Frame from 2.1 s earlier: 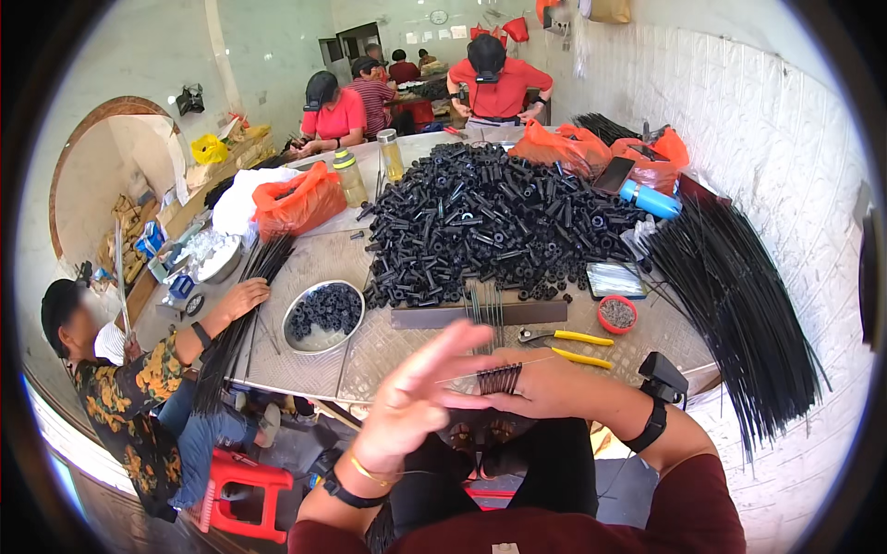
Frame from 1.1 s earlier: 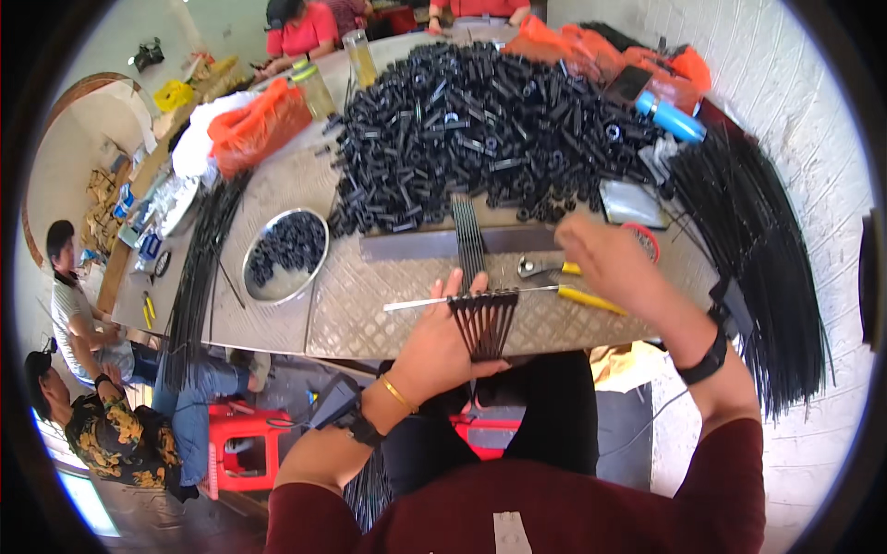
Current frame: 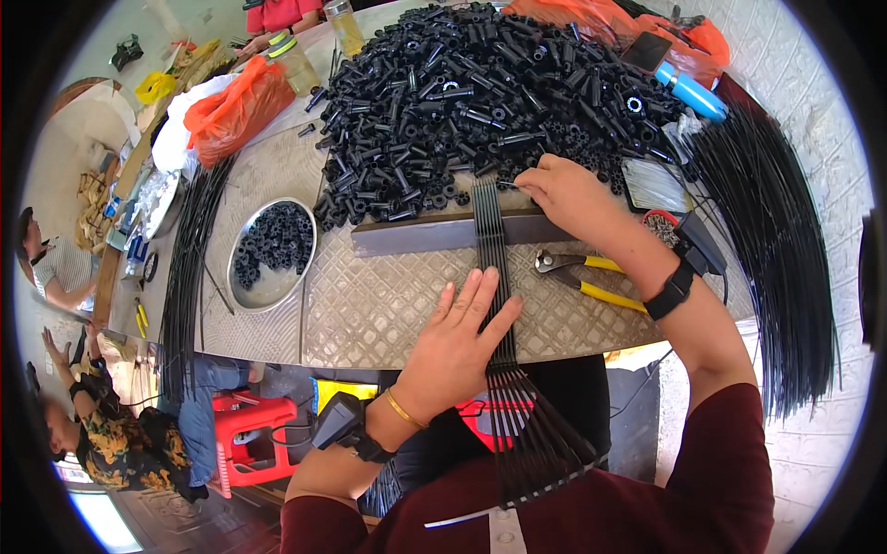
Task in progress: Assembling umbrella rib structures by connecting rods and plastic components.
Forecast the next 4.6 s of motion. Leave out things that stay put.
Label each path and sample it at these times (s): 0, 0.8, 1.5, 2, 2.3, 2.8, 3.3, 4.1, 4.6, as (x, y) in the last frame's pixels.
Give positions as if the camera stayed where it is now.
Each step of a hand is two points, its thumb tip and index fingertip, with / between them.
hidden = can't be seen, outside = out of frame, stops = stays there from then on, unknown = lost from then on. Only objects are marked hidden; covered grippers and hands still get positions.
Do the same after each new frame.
bundle of black umbrella ribs: (499, 325) (500, 324) (497, 314) (498, 317) (497, 317) (497, 317) (498, 316) (498, 316) (501, 296)
thin metal wire: (504, 184) (495, 182) (486, 181) (488, 182) (486, 182) (482, 184) (476, 181) (467, 182) (466, 194)
left hand: (518, 367)/(515, 301) (496, 356)/(518, 299) (510, 372)/(516, 299) (505, 361)/(505, 291) (514, 370)/(500, 290) (509, 362)/(502, 290) (495, 357)/(505, 290) (494, 349)/(520, 302) (519, 374)/(519, 300)
right hand: (531, 188)/(523, 184) (527, 188)/(518, 183) (510, 182)/(509, 181) (514, 185)/(512, 181) (515, 188)/(513, 186) (514, 187)/(510, 182) (504, 181)/(506, 178) (507, 181)/(510, 177) (656, 192)/(658, 190)

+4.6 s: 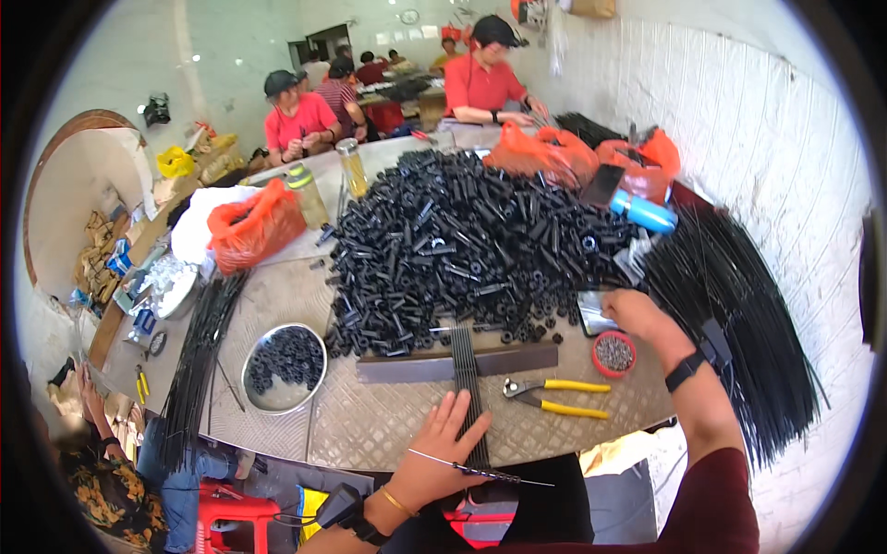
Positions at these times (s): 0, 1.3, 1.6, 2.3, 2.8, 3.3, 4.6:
bundle of black umbrella ribs: (473, 415) (468, 461) (466, 463) (463, 457) (462, 413) (468, 451) (474, 462)
thin metal wire: hidden (583, 290) (486, 330) hidden hidden (468, 334) (464, 337)
left hand: (491, 475)/(488, 417) (487, 488)/(480, 436) (485, 487)/(479, 438) (478, 486)/(480, 439) (496, 494)/(485, 446) (469, 480)/(480, 438) (485, 488)/(487, 439)
right hand: (607, 314)/(609, 312) (602, 296)/(599, 290) (507, 333)/(497, 328) (488, 334)/(479, 331) (497, 315)/(489, 314) (475, 333)/(471, 330) (482, 333)/(482, 326)

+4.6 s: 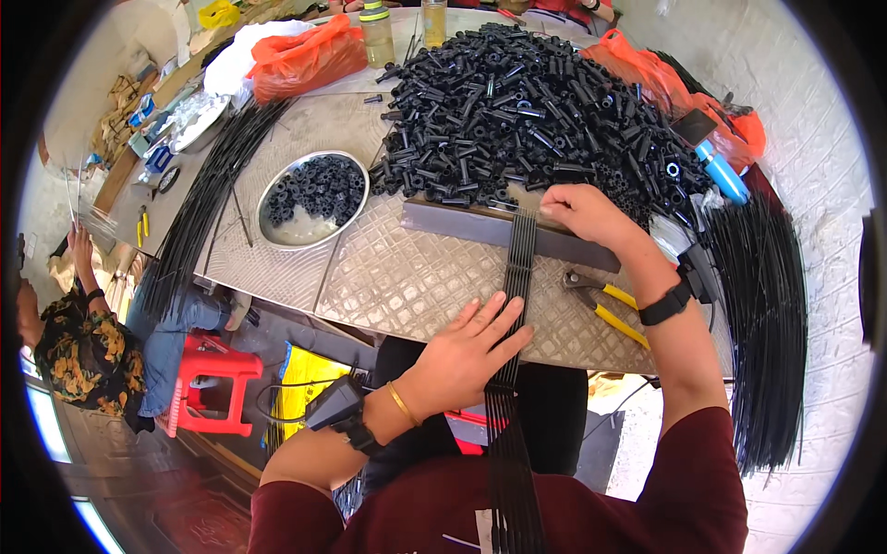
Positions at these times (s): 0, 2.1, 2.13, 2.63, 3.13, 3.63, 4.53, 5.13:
bundle of black umbrella ribs: (506, 353) (380, 434) (364, 444) (309, 447) (535, 418) (503, 464) (513, 434) (524, 448)
thin metal wire: (504, 205) hidden hidden hidden (521, 407) (518, 406) hidden hidden
thin metal wire: (527, 209) hidden hidden hidden (524, 418) (523, 407) hidden hidden
left hand: (508, 386)/(530, 330) (384, 428)/(362, 418) (350, 435)/(332, 430) outside/(381, 550) (535, 439)/(536, 445) (533, 415)/(534, 437) (529, 386)/(527, 397) (530, 343)/(535, 323)
right hand: (549, 211)/(549, 204) outside outside (455, 522)/(448, 493) (586, 450)/(579, 404) (608, 494)/(593, 481) (545, 406)/(548, 394) (523, 428)/(504, 426)

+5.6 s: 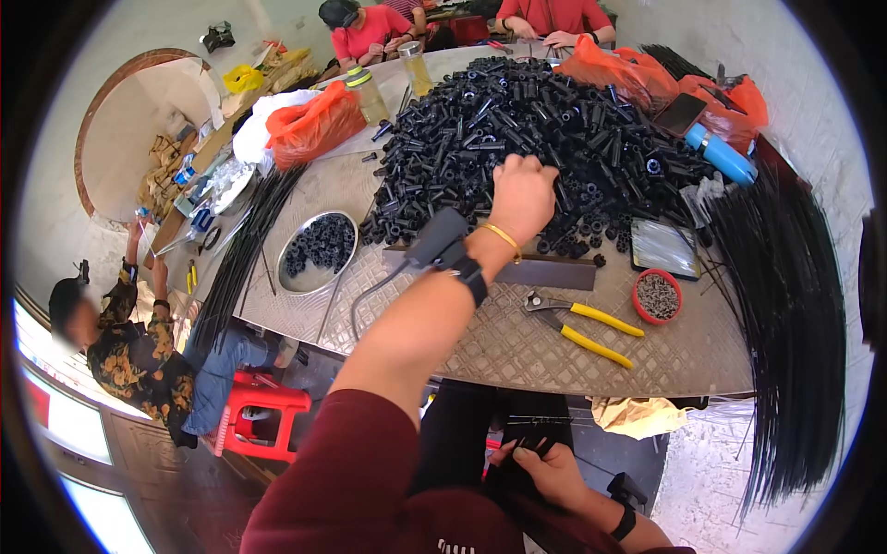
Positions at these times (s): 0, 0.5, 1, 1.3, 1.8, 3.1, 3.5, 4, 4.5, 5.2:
bundle of black umbrella ribs: (513, 471) (508, 469) (497, 467) (479, 474) (464, 472) (463, 469) (461, 469) (461, 469) (458, 465) (458, 461)
long black plastic runner sleeve: hidden hidden (416, 191) (398, 323) (392, 396) (393, 385) (389, 397) (392, 404) (403, 390) (416, 394)
small black plastic top notch: hidden hidden hidden (428, 314) (416, 388) (422, 386) (422, 392) (427, 394) (440, 395) (451, 392)
left hand: (541, 183)/(545, 175) (435, 213)/(418, 211) (440, 196)/(435, 199) (419, 311)/(431, 308) (412, 390)/(426, 385) (416, 394)/(426, 379) (414, 413)/(425, 393) (433, 419)/(430, 379) (432, 416)/(439, 378) (439, 418)/(446, 390)
right hand: (516, 452)/(502, 448) (505, 449)/(491, 448) (494, 449)/(481, 448) (468, 454)/(465, 455) (449, 443)/(450, 445) (446, 436)/(448, 442) (445, 438)/(449, 446) (443, 443)/(448, 448) (443, 429)/(448, 426) (453, 424)/(446, 410)

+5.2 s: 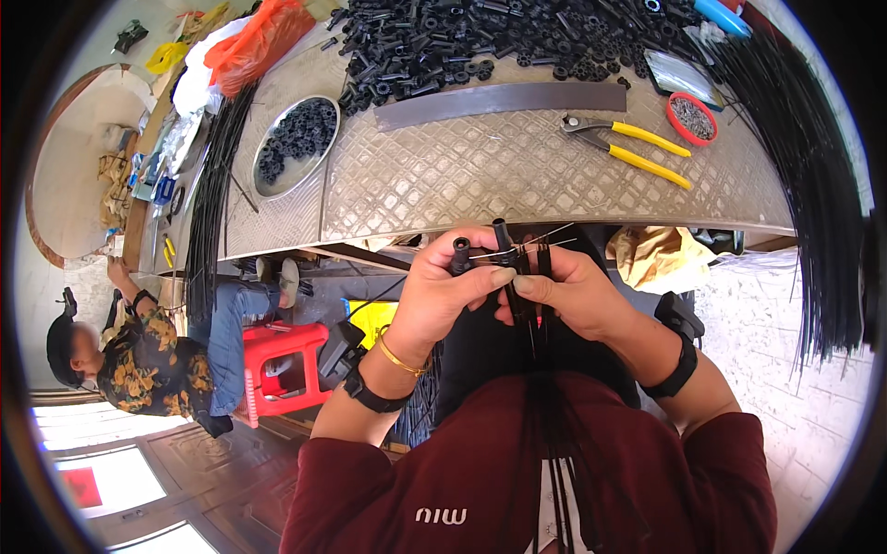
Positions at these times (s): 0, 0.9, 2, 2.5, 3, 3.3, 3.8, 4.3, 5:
long black plastic runner sleeve: (462, 256) (458, 189) (468, 221) (458, 232) (471, 245) (477, 261) (476, 216) (482, 214) (484, 201)
small black plastic top notch: (504, 242) (483, 234) (491, 258) (479, 273) (500, 283) (502, 300) (494, 260) (495, 255) (499, 241)
thin metal wire: (527, 249) (508, 247) (513, 257) (520, 258) (530, 262) (534, 271) (532, 259) (529, 246) hidden
thin metal wire: (529, 241) (503, 240) (509, 248) (518, 251) (527, 258) (528, 267) (528, 250) (527, 242) hidden
left hand: (499, 279)/(497, 242) (482, 209)/(479, 194) (477, 270)/(468, 184) (486, 289)/(469, 250) (501, 305)/(498, 264) (496, 327)/(504, 282) (497, 275)/(486, 245) (511, 261)/(496, 251) (513, 244)/(503, 237)
right hand: (519, 282)/(502, 269) (506, 276)/(494, 274) (509, 285)/(488, 272) (500, 295)/(496, 291) (510, 305)/(501, 305) (514, 315)/(495, 308) (501, 285)/(479, 253) (511, 277)/(502, 282) (506, 262)/(498, 261)

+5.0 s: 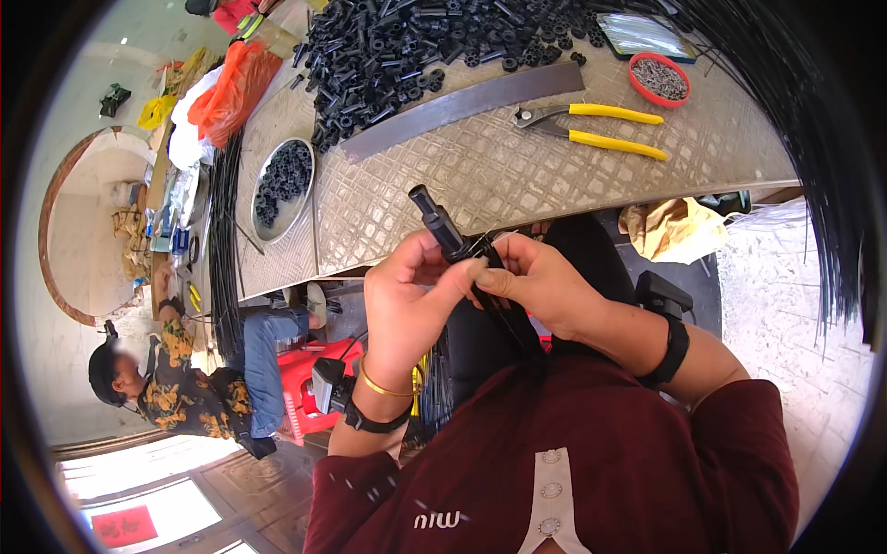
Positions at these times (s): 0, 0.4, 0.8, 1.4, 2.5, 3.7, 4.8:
bundle of black umbrella ribs: (513, 325) (478, 316) (465, 301) (466, 307) (415, 303) (387, 292) (410, 299)
long black plastic runner sleeve: (438, 222) (442, 213) (432, 214) (425, 211) (372, 258) (346, 263) (369, 257)
small black plastic top notch: (464, 255) (468, 248) (463, 245) (454, 240) (416, 280) (385, 278) (399, 281)
left hand: (473, 258)/(463, 252) (478, 253)/(466, 244) (469, 256)/(457, 217) (469, 254)/(451, 229) (436, 310)/(418, 261) (420, 273)/(398, 261) (435, 279)/(411, 264)
right hand: (476, 274)/(473, 271) (483, 277)/(485, 265) (479, 267)/(491, 269) (467, 276)/(481, 270) (431, 294)/(451, 275) (454, 287)/(449, 265) (435, 291)/(416, 246)

